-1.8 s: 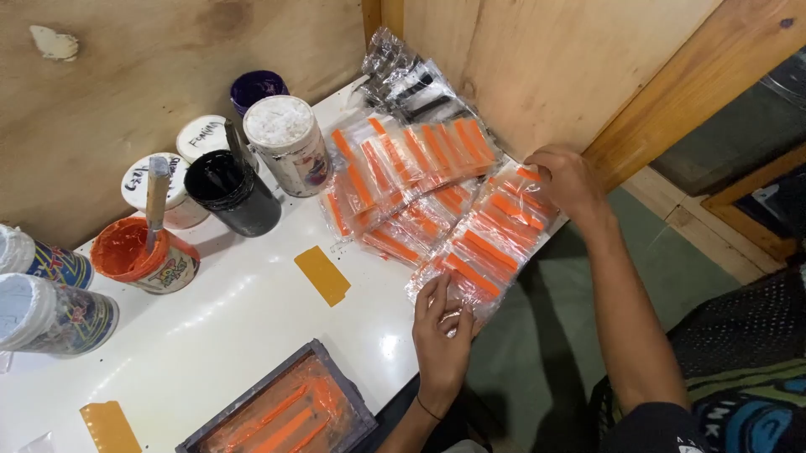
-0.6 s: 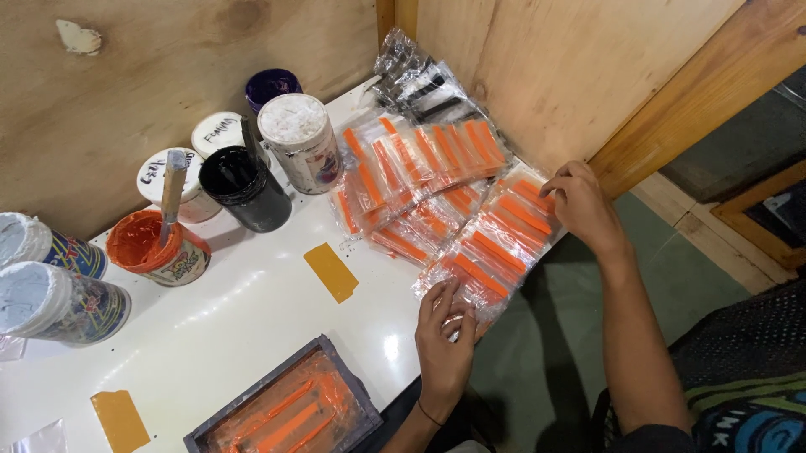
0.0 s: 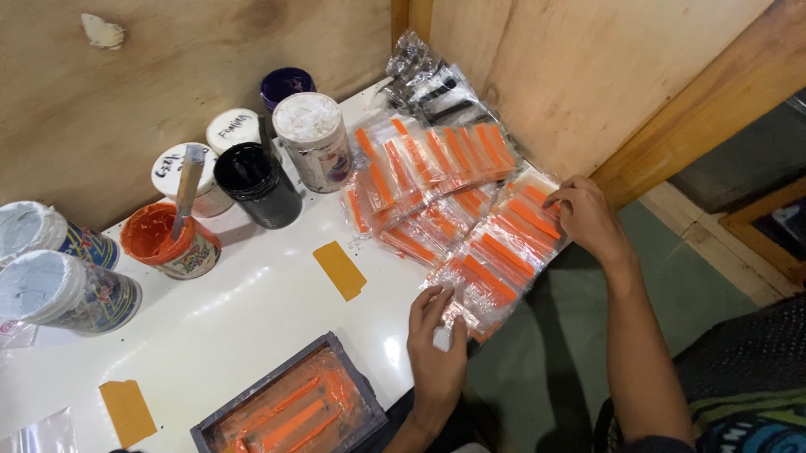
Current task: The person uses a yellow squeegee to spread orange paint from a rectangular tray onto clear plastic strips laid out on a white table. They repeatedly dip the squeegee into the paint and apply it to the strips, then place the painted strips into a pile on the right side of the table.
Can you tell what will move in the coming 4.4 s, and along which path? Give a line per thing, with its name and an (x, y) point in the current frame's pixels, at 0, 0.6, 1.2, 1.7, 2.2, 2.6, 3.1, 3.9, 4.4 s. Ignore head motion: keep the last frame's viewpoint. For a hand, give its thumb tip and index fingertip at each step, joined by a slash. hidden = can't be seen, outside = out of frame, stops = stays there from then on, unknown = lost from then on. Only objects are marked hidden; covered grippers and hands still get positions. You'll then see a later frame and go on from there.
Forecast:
clear plastic strip: hidden hidden hidden hidden hidden (47, 416) (19, 448) (27, 439) (21, 445)
plastic strip with orange stripes: (506, 248) (446, 253) stops
left hand: (458, 316)/(455, 287) (250, 389)/(258, 375) (77, 394)/(71, 382) (79, 392)/(82, 385) (57, 410)/(56, 405) (28, 438)/(2, 443) outside (56, 436)/outside (62, 433)/outside
right hand: (567, 200)/(547, 208) (431, 256)/(406, 250) (176, 379)/(166, 377) (92, 376)/(82, 365) (74, 385)/(66, 381) (83, 399)/(73, 400) (82, 413)/(64, 413) (57, 413)/(74, 405) (28, 434)/(58, 423)

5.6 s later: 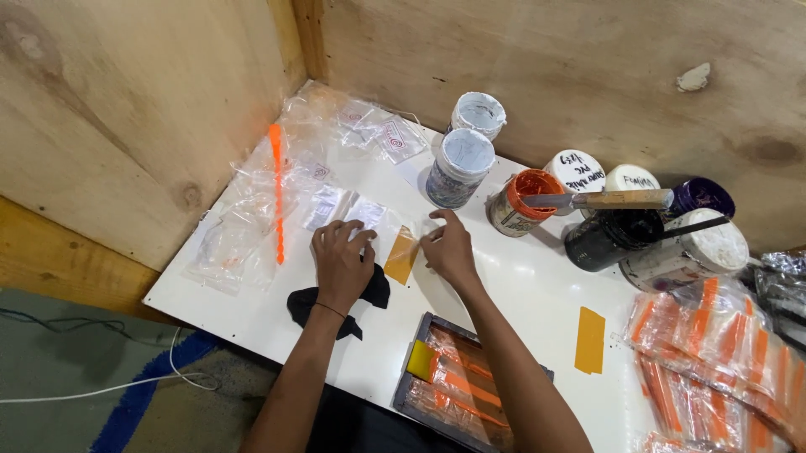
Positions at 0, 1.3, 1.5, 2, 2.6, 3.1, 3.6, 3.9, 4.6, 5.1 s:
clear plastic strip: (397, 233) (470, 289) (482, 295) (497, 295) stops
left hand: (365, 243)/(373, 238) (359, 236)/(362, 232) (370, 237)/(376, 232) (419, 271)/(424, 260) stops
right hand: (426, 241)/(432, 217) (541, 322)/(547, 292) (563, 333)/(566, 298) (565, 337)/(574, 312) (571, 344)/(579, 320) (571, 345)/(581, 321) (569, 346)/(578, 323) (571, 347)/(581, 324) (574, 345)/(584, 321) (505, 355)/(501, 327)

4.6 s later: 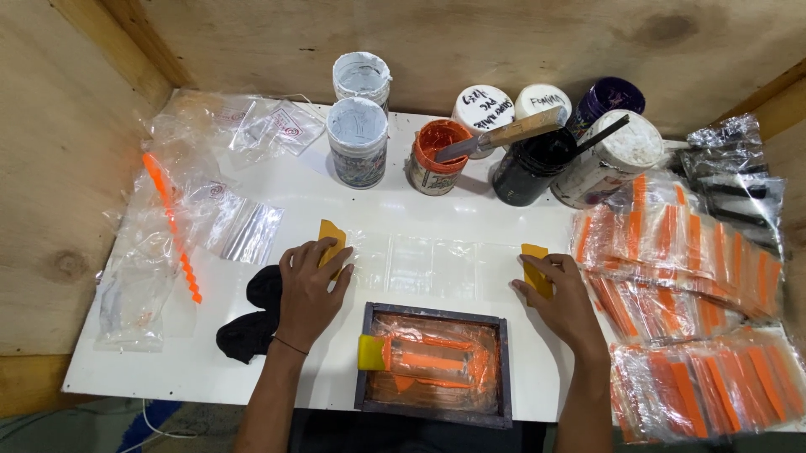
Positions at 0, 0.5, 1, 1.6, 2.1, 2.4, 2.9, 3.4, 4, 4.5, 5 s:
dark rectangular screen frame with orange paint: (435, 360) (435, 360) (436, 359) (408, 301) (378, 257) stops
yellow squeegee: (371, 352) (371, 352) (371, 352) (371, 352) (371, 352) (371, 352) (371, 352) (371, 352) (377, 209) (372, 221) (369, 233)
left hand: (350, 267)/(351, 253) (348, 265)/(350, 251) (347, 263)/(350, 251) (312, 248)/(320, 235) (331, 251)/(332, 240) stops
right hand: (519, 286)/(523, 258) (446, 323)/(438, 294) (416, 321)/(412, 308) (427, 262)/(427, 248) (412, 240)/(424, 234) (402, 245)/(416, 240) (403, 247)/(414, 242) (408, 218)/(411, 211) (381, 213)/(377, 205) (376, 229)/(374, 224) (379, 241)/(370, 235)

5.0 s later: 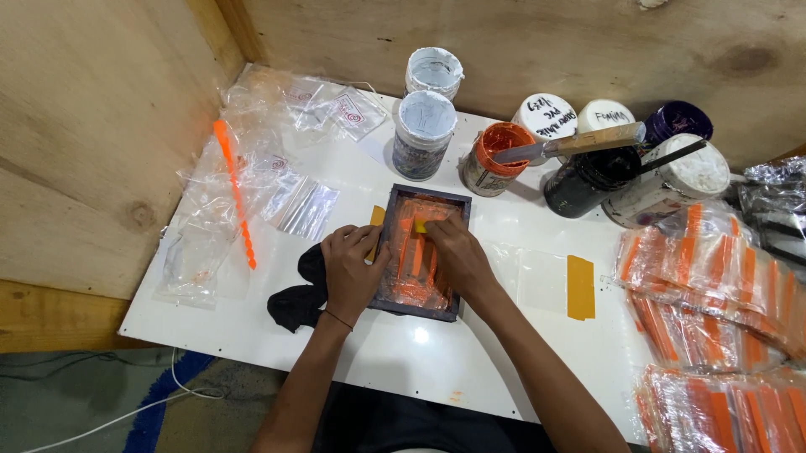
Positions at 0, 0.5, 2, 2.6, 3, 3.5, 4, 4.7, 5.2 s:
dark rectangular screen frame with orange paint: (421, 253) (421, 252) (422, 252) (425, 253) (420, 253) (423, 250) (421, 249) (486, 284) (526, 281)
yellow squeegee: (423, 226) (419, 247) (433, 196) stops
left hand: (387, 243)/(382, 227) (387, 243)/(381, 227) (388, 244)/(383, 228) (397, 241)/(382, 223) (387, 243)/(379, 224) (390, 239)/(381, 225) (389, 237)/(378, 227) (451, 278)/(440, 252) (404, 243)/(411, 233)
right hand: (431, 236)/(423, 229) (428, 259)/(417, 252) (467, 205)/(464, 192) (531, 262)/(528, 242) (525, 267)/(517, 245) (523, 268)/(512, 252) (524, 268)/(513, 251) (526, 267)/(536, 242) (568, 261)/(573, 247)

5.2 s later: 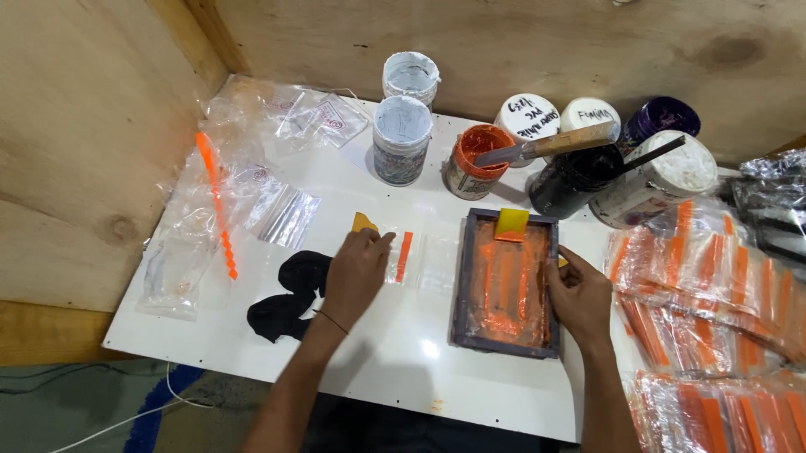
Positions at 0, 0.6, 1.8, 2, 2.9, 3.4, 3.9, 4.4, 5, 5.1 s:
dark rectangular screen frame with orange paint: (508, 283) (506, 274) (435, 261) stops
yellow squeegee: (511, 224) (511, 224) (511, 224) (511, 224) (511, 224) (433, 199) (430, 203) (424, 225) (423, 253) (422, 257)
left hand: (384, 247)/(392, 236) (370, 253)/(380, 241) (370, 250)/(378, 237) (370, 251)/(378, 239) (370, 250)/(378, 239) (400, 276)/(398, 246) (440, 322)/(406, 266) stops
right hand: (552, 261)/(558, 247) (550, 259)/(554, 246) (475, 241)/(482, 231) (476, 242)/(483, 230) (470, 246)/(484, 231) (460, 214)/(461, 203) (446, 221)/(445, 227) (448, 249)/(438, 229) (443, 276)/(436, 252) (442, 282)/(436, 253)

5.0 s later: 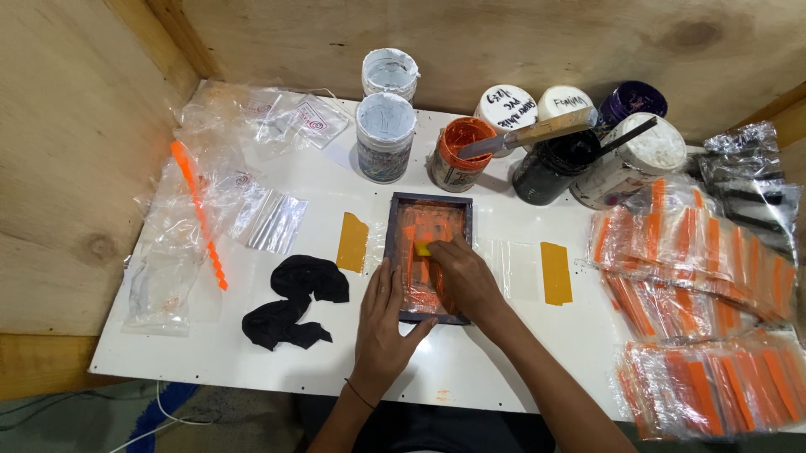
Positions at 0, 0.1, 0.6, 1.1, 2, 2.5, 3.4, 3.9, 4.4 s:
yellow squeegee: (424, 249) (423, 253) (421, 273) (421, 294) (418, 232) (421, 257) (432, 260) (428, 231) (422, 276)
right hand: (433, 271)/(425, 247) (433, 276)/(425, 249) (432, 299)/(423, 273) (431, 307)/(423, 299) (425, 246)/(417, 231) (435, 277)/(421, 255) (431, 281)/(425, 265) (434, 246)/(425, 230) (430, 302)/(421, 273)

